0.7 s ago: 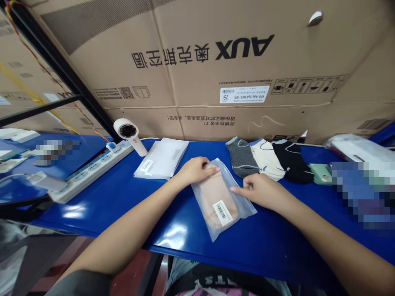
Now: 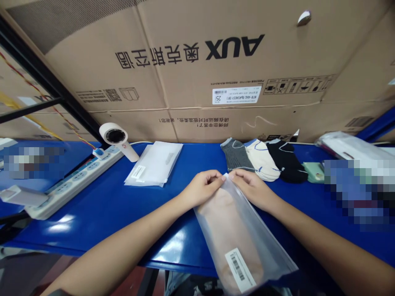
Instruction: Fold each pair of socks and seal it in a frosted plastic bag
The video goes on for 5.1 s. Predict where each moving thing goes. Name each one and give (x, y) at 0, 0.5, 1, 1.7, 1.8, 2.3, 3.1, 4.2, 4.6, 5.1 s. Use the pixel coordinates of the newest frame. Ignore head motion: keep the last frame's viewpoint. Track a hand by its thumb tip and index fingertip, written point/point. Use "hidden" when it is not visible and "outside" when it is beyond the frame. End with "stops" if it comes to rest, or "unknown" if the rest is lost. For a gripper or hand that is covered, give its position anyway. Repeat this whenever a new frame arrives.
frosted bag with pink socks: (238, 234) (223, 211) (212, 206) (211, 192) (211, 191) (172, 169) (148, 159) stops
stack of empty frosted bags: (154, 164) (154, 164) (154, 164) (152, 160) (153, 159) (159, 140) (178, 164) (185, 176) (180, 171) (180, 171)
pair of gray socks: (236, 155) (236, 155) (236, 155) (236, 155) (236, 155) (236, 155) (236, 155) (235, 162) (256, 198) (256, 200)
left hand: (226, 177)/(222, 186) (210, 161)/(203, 172) (203, 158)/(199, 168) (167, 172)/(165, 163) (163, 172)/(165, 164) (152, 159)/(156, 152) (194, 176)/(194, 165) (215, 188)/(211, 166) (209, 180)/(210, 164) (212, 180)/(210, 183)
right hand: (228, 177)/(231, 186) (229, 184)/(236, 190) (222, 204)/(226, 213) (220, 190)/(219, 198) (220, 190)/(218, 197) (184, 184)/(176, 177) (220, 174)/(223, 173) (231, 185)/(230, 175) (233, 178)/(249, 188) (233, 176)/(239, 182)

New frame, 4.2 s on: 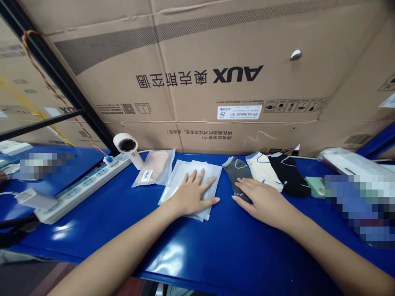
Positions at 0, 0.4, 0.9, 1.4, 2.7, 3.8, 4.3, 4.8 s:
pair of gray socks: (239, 174) (261, 211) (260, 212) (259, 213) (262, 212) (250, 188) (242, 183) (251, 201)
left hand: (219, 199)/(215, 177) (213, 190)/(214, 175) (216, 191)/(214, 194) (214, 195)/(215, 195) (228, 190)/(226, 180) (227, 167)/(231, 166) (220, 159)/(218, 160) (230, 170)/(230, 172)
right hand: (235, 197)/(234, 187) (237, 190)/(253, 201) (237, 188)/(243, 194) (238, 190)/(244, 194) (243, 195)/(237, 183) (242, 180)/(241, 176) (238, 182)/(238, 184) (241, 182)/(236, 178)

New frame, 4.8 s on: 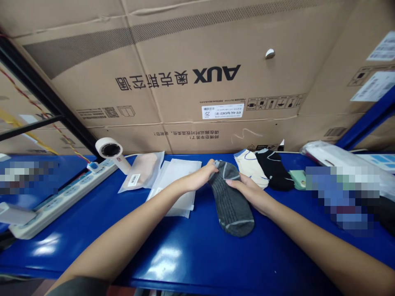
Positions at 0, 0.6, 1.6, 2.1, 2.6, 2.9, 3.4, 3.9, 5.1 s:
pair of gray socks: (231, 199) (230, 203) (227, 205) (229, 203) (226, 188) (228, 184) (230, 185) (224, 198) (237, 218)
single frosted plastic bag: hidden hidden hidden hidden hidden hidden hidden (177, 183) (204, 199)
left hand: (216, 169)/(215, 171) (231, 171)/(227, 163) (233, 188)/(231, 187) (239, 189)/(239, 177) (229, 171)/(225, 163) (227, 188)/(223, 175) (215, 186)/(214, 176) (199, 181)/(193, 185) (213, 188)/(211, 194)
right hand: (226, 181)/(222, 176) (229, 176)/(226, 174) (236, 176)/(235, 176) (240, 171)/(237, 173) (234, 170)/(230, 165) (239, 165)/(235, 164) (239, 166)/(236, 166) (232, 171)/(229, 171) (226, 182)/(222, 182)

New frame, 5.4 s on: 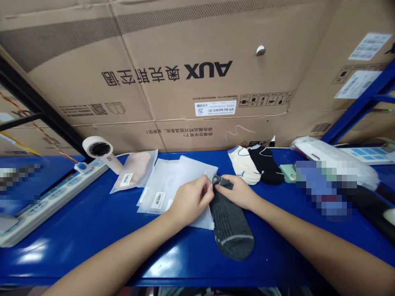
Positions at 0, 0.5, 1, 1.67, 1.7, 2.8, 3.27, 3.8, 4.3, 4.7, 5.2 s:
pair of gray socks: (231, 220) (219, 214) (229, 229) (228, 214) (226, 211) (225, 194) (228, 191) (225, 186) (223, 186) (224, 182) (221, 177)
single frosted plastic bag: (193, 186) (191, 171) (200, 183) (215, 170) (215, 169) (215, 166) (216, 166) (212, 170) (209, 172) stops
left hand: (208, 186)/(208, 190) (211, 190)/(210, 194) (225, 204)/(222, 208) (229, 204)/(229, 198) (226, 200)/(228, 192) (220, 186)/(223, 186) (216, 185)/(228, 190) (207, 179)/(215, 175) (207, 178)/(216, 174) (211, 179)/(216, 171) (216, 182)/(218, 171)
right hand: (217, 185)/(215, 186) (218, 177)/(216, 178) (211, 185)/(209, 182) (219, 176)/(220, 167) (220, 174)/(221, 165) (223, 169)/(220, 164) (224, 171)/(224, 160) (221, 173)/(217, 166) (219, 182)/(217, 165) (219, 177)/(217, 172) (216, 178)/(219, 174)

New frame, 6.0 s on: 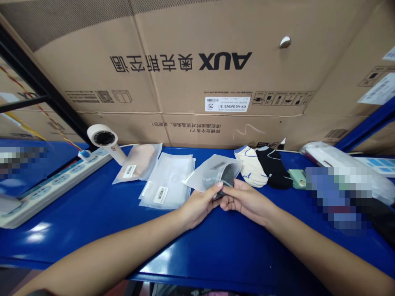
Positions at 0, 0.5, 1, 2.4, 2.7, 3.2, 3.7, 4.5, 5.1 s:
pair of gray socks: (222, 176) (219, 180) (213, 183) (208, 181) (206, 177) (211, 183) (209, 182) stops
single frosted plastic bag: (213, 173) (212, 174) (215, 172) (214, 178) (212, 172) (214, 181) (213, 182) (213, 180) (210, 178)
left hand: (221, 183)/(226, 182) (210, 173)/(217, 173) (210, 175)/(218, 171) (215, 183)/(222, 178) (210, 178)/(216, 172) (216, 190)/(220, 181) (215, 187)/(220, 184) (209, 180)/(218, 178) (207, 179)/(215, 176)
right hand: (219, 186)/(218, 186) (217, 192)/(216, 189) (229, 193)/(215, 182) (206, 190)/(194, 179) (219, 192)/(206, 177) (216, 194)/(209, 180) (217, 197)/(209, 176) (212, 190)/(204, 180) (210, 189)/(210, 188)

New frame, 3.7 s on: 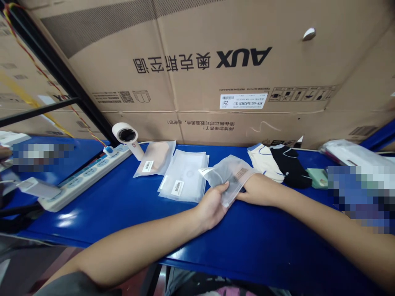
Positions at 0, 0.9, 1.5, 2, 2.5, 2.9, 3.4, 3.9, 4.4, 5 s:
pair of gray socks: (224, 178) (224, 177) (222, 175) (224, 177) (226, 178) (225, 176) (228, 183) (229, 185) (227, 189) (227, 185)
single frosted plastic bag: (228, 178) (228, 176) (225, 174) (228, 174) (229, 176) (229, 173) (231, 182) (230, 184) (229, 188) (230, 185)
left hand: (231, 182)/(235, 179) (224, 176)/(233, 174) (223, 175)/(229, 172) (223, 174)/(233, 172) (225, 175)/(235, 175) (227, 176)/(235, 173) (226, 180)/(227, 176) (226, 189)/(234, 172) stops
right hand: (232, 192)/(224, 172) (227, 185)/(218, 175) (225, 184)/(225, 184) (226, 182)/(219, 174) (233, 192)/(221, 174) (232, 190)/(221, 171) (232, 203)/(217, 183) (221, 208)/(208, 190) (222, 211)/(205, 196) (230, 198)/(225, 174)

